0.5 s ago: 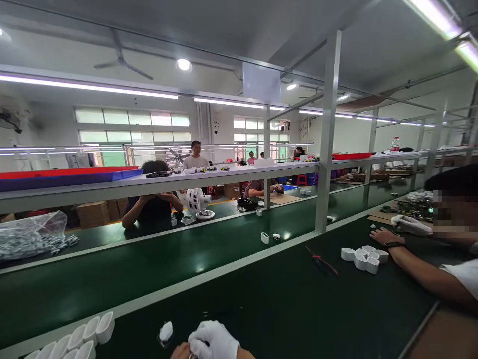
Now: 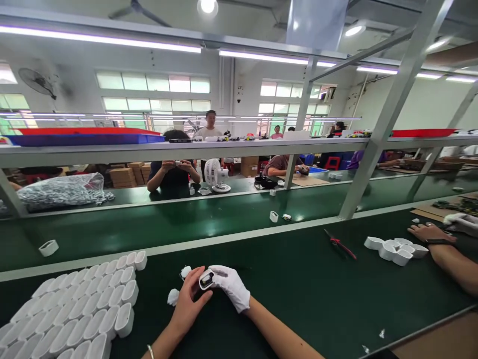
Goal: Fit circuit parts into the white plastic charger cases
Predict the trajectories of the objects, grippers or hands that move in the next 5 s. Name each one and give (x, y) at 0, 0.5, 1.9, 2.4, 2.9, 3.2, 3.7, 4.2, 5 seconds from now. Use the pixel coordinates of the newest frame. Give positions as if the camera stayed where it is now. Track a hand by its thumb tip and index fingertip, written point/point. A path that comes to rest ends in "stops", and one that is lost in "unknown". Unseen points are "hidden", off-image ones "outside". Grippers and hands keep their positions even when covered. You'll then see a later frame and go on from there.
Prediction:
white plastic charger case: (206, 281) (206, 282) (207, 281) (207, 280) (212, 293) (209, 289) (207, 285) stops
circuit board with white cap: (206, 280) (207, 281) hidden hidden (211, 291) (208, 287) (206, 283) stops
right hand: (211, 275)/(206, 268) (205, 282)/(207, 277) (208, 278)/(209, 276) (208, 276)/(209, 273) (231, 265)/(228, 258) (234, 262)/(230, 263) (222, 268)/(223, 274) stops

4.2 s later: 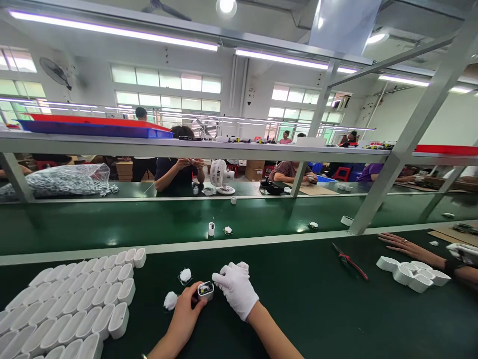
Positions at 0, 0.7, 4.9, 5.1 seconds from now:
white plastic charger case: (205, 291) (207, 291) (231, 256) (226, 230)
circuit board with white cap: (312, 225) (312, 225) (312, 225) (288, 231)
left hand: (204, 296)/(206, 283) (205, 296)/(207, 283) (178, 238)/(174, 234) (177, 260)/(176, 254)
right hand: (216, 276)/(217, 279) (220, 277)/(220, 281) (231, 242)/(229, 244) (225, 227)/(224, 229)

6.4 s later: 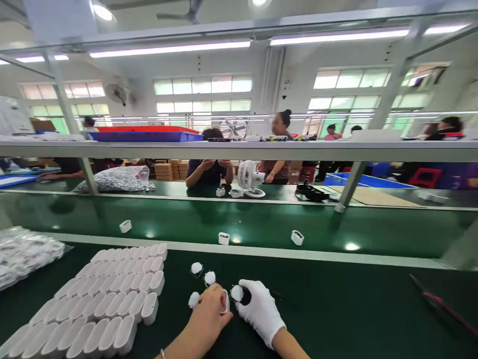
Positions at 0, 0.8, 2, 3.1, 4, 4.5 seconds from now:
white plastic charger case: (224, 302) (220, 315) (223, 348) (220, 312) (217, 305) (221, 306)
circuit board with white cap: (237, 293) (234, 302) (225, 322) (229, 304) stops
left hand: (223, 307)/(223, 302) (219, 318)/(228, 289) (225, 351)/(226, 290) (218, 318)/(227, 294) (220, 307)/(221, 286) (219, 306)/(226, 288)
right hand: (240, 298)/(237, 286) (242, 317)/(238, 298) (229, 323)/(220, 305) (230, 327)/(229, 290) (239, 313)/(228, 299) (239, 316)/(225, 302)

